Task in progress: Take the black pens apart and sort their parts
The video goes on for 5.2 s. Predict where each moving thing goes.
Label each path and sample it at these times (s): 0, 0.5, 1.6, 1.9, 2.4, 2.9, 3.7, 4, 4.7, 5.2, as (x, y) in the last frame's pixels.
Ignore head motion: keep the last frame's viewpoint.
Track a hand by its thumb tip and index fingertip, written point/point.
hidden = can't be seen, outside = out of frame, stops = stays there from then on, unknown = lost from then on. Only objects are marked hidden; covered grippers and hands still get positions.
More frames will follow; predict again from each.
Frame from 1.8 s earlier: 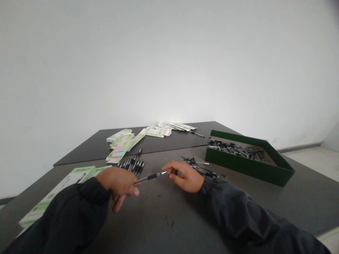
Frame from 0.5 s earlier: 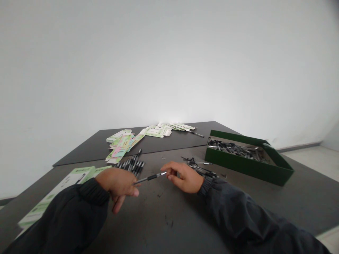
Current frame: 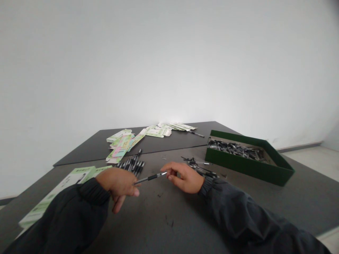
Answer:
left hand: (139, 196)/(120, 207) (137, 194)/(121, 206) (138, 194)/(122, 204) (137, 194)/(122, 209) (137, 195)/(125, 208) (138, 195)/(125, 209) (137, 196)/(125, 209) (138, 195)/(121, 207) (139, 197)/(121, 210) (143, 200)/(126, 211)
right hand: (172, 179)/(162, 171) (171, 178)/(163, 171) (172, 178)/(164, 171) (172, 178)/(164, 174) (171, 179)/(163, 174) (172, 179)/(162, 175) (171, 179)/(162, 173) (168, 179)/(165, 175) (167, 179)/(166, 179) (167, 180)/(166, 180)

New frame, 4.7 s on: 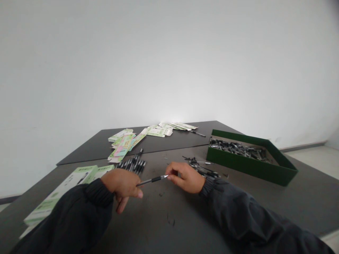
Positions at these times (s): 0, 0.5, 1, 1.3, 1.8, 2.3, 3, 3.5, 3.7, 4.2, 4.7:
left hand: (140, 196)/(124, 209) (144, 199)/(128, 209) (143, 197)/(124, 207) (141, 197)/(130, 209) (142, 197)/(134, 207) (142, 195)/(135, 204) (142, 195)/(136, 202) (142, 196)/(136, 203) (143, 197)/(134, 205) (142, 195)/(133, 206) (143, 196)/(135, 204)
right hand: (169, 179)/(167, 178) (168, 179)/(168, 180) (168, 181)/(165, 177) (168, 182)/(166, 178) (168, 181)/(166, 181) (170, 183)/(165, 174) stops

